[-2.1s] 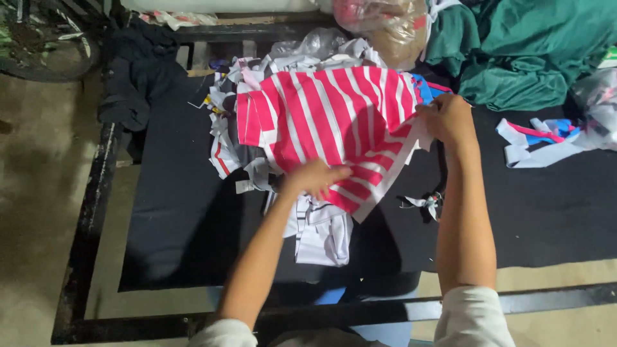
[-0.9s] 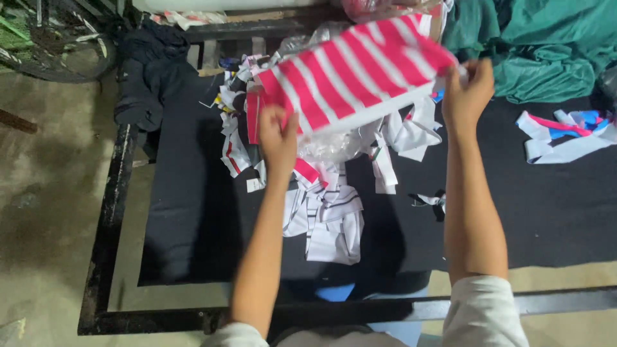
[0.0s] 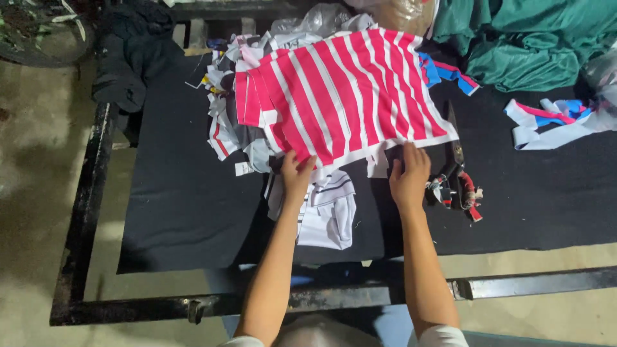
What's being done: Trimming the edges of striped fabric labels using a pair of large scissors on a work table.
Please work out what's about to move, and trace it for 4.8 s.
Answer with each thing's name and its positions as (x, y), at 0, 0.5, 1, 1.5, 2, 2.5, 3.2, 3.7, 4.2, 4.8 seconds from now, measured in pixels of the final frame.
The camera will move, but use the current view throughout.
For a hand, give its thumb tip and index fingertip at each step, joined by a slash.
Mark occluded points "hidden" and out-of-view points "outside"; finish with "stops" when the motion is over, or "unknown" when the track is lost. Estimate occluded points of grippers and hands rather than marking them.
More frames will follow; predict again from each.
pink and white striped fabric: (349, 96) (352, 99) (351, 103) (351, 102) (351, 106) (352, 109) (350, 109) (350, 106) (346, 107) (340, 103)
large scissors with cloth-wrapped handles: (458, 159) (458, 159) (458, 159) (458, 155) (458, 158) (452, 169) (450, 169) (443, 166) (432, 164) (390, 250)
left hand: (320, 156)/(300, 147) (315, 150)/(299, 141) (323, 158)/(317, 155) (319, 158)/(312, 155) (326, 157)/(322, 154) (325, 159)/(317, 156) (321, 154)/(314, 150) (318, 155)/(311, 149) (316, 153)/(310, 152) (321, 162)/(317, 150)
right hand: (401, 157)/(406, 139) (398, 156)/(392, 152) (414, 157)/(410, 150) (427, 167)/(440, 160) (448, 184)/(460, 177) (435, 187)/(447, 191) (442, 176)/(439, 179) (441, 157)/(439, 169) (411, 156)/(413, 166) (419, 287)/(378, 266)

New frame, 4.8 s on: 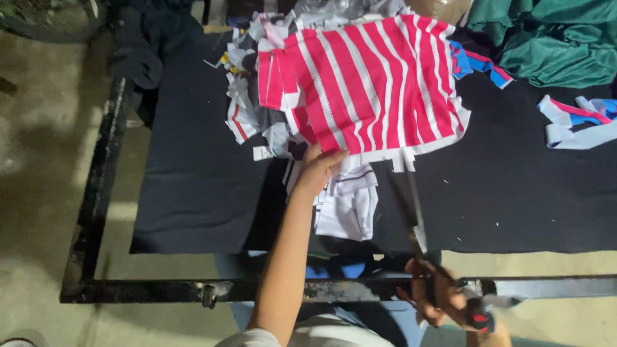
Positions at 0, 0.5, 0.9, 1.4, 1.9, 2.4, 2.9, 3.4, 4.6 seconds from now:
large scissors with cloth-wrapped handles: (420, 249) (382, 247) (379, 236) (379, 233) (376, 229) stops
left hand: (346, 151)/(341, 138) (350, 158)/(340, 139) (352, 164)/(342, 138) (356, 173)/(352, 147) (357, 178)/(351, 143) (353, 179)/(348, 143) (355, 180)/(350, 146) (356, 177)/(351, 145) (356, 182)/(354, 151)
right hand: (453, 289)/(404, 264) (406, 293)/(377, 274) (386, 283)/(371, 261) (386, 279)/(371, 257) (375, 269)/(367, 263) (375, 258)/(371, 259) (372, 260)/(367, 258) (373, 256)/(368, 257) (375, 264)/(370, 263)

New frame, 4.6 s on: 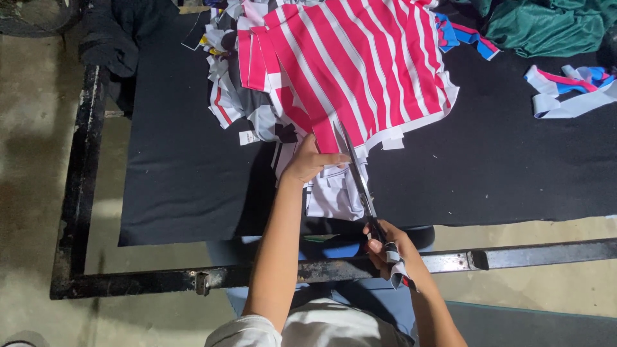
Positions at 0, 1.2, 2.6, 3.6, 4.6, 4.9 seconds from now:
large scissors with cloth-wrapped handles: (366, 204) (367, 204) (367, 198) (366, 199) (483, 141) (488, 127)
left hand: (346, 160)/(343, 129) (347, 160)/(344, 132) (350, 165)/(346, 125) (348, 166)/(345, 126) (341, 130)/(324, 121) (338, 119)/(329, 120)
right hand: (368, 240)/(363, 240) (366, 235)/(366, 237) (360, 235)/(364, 239) (360, 233)/(364, 239) (471, 155)/(481, 160) (472, 142)/(484, 141)

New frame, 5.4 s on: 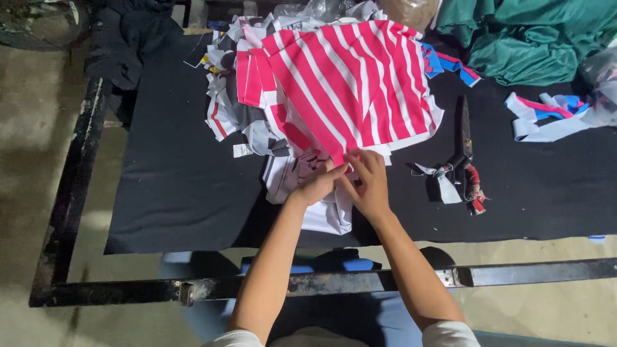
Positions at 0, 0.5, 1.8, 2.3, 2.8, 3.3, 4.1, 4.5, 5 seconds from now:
pink and white striped fabric: (353, 89) (354, 92) (353, 92) (354, 95) (349, 107) (346, 113) (346, 104) (350, 140) outside
left hand: (351, 158)/(357, 150) (340, 152)/(337, 151) (328, 143)/(322, 128) (334, 144)/(340, 145) (305, 141)/(288, 137) (309, 143)/(300, 135) (323, 152)/(320, 148) (311, 193)/(312, 157) outside
right hand: (340, 174)/(345, 154) (346, 171)/(343, 165) (378, 150)/(374, 144) (380, 155)/(381, 146) (318, 203)/(324, 202) (397, 159)/(398, 158) (435, 152)/(431, 155) (403, 222)/(399, 210) outside

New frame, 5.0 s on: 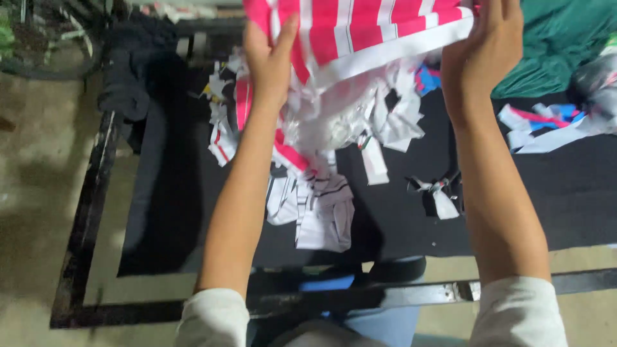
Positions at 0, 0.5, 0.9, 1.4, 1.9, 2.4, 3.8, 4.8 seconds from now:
pink and white striped fabric: (362, 34) (350, 111) (377, 171) (361, 40) (342, 116) (354, 126) (360, 132) (351, 128)
large scissors with cloth-wrapped handles: (451, 183) (451, 183) (451, 183) (451, 183) (451, 183) (451, 183) (448, 186) (462, 163)
left hand: (290, 23)/(271, 9) (320, 145)/(311, 139) (309, 140)/(311, 148) (282, 24)/(285, 22) (301, 158)/(296, 153) (321, 174)/(320, 172) (321, 165)/(323, 165) (317, 163)/(315, 163)
right hand: (465, 14)/outside (401, 145)/(408, 136) (424, 143)/(414, 146) (473, 41)/(465, 3) (399, 165)/(399, 155) (430, 168)/(439, 144) (442, 192)/(452, 193) (447, 158)/(450, 166)

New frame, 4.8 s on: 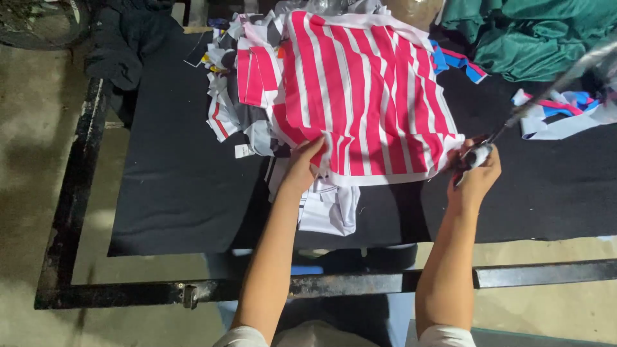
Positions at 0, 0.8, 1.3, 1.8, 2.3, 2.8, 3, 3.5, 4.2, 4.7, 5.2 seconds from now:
large scissors with cloth-wrapped handles: (501, 130) (358, 193) (348, 223) (334, 193) (328, 185) (332, 195) (337, 196) (338, 210) (333, 191) (332, 197) (329, 203)
left hand: (326, 135)/(323, 136) (315, 130)/(317, 128) (314, 128)/(315, 122) (322, 136)/(316, 121) (304, 130)/(305, 122) (308, 133)/(312, 126) (309, 136)/(314, 131) (304, 136)/(302, 122) (310, 137)/(315, 125) (318, 137)/(316, 131) (317, 137)/(317, 138)
right hand: (466, 135)/(467, 144) (404, 239)/(358, 234) (373, 289)/(348, 276) (341, 246)/(339, 244) (331, 228)/(327, 227) (381, 236)/(352, 246) (360, 238)/(350, 237) (382, 247)/(343, 237) (347, 234)/(341, 237) (332, 239)/(330, 233) (319, 246)/(318, 246)

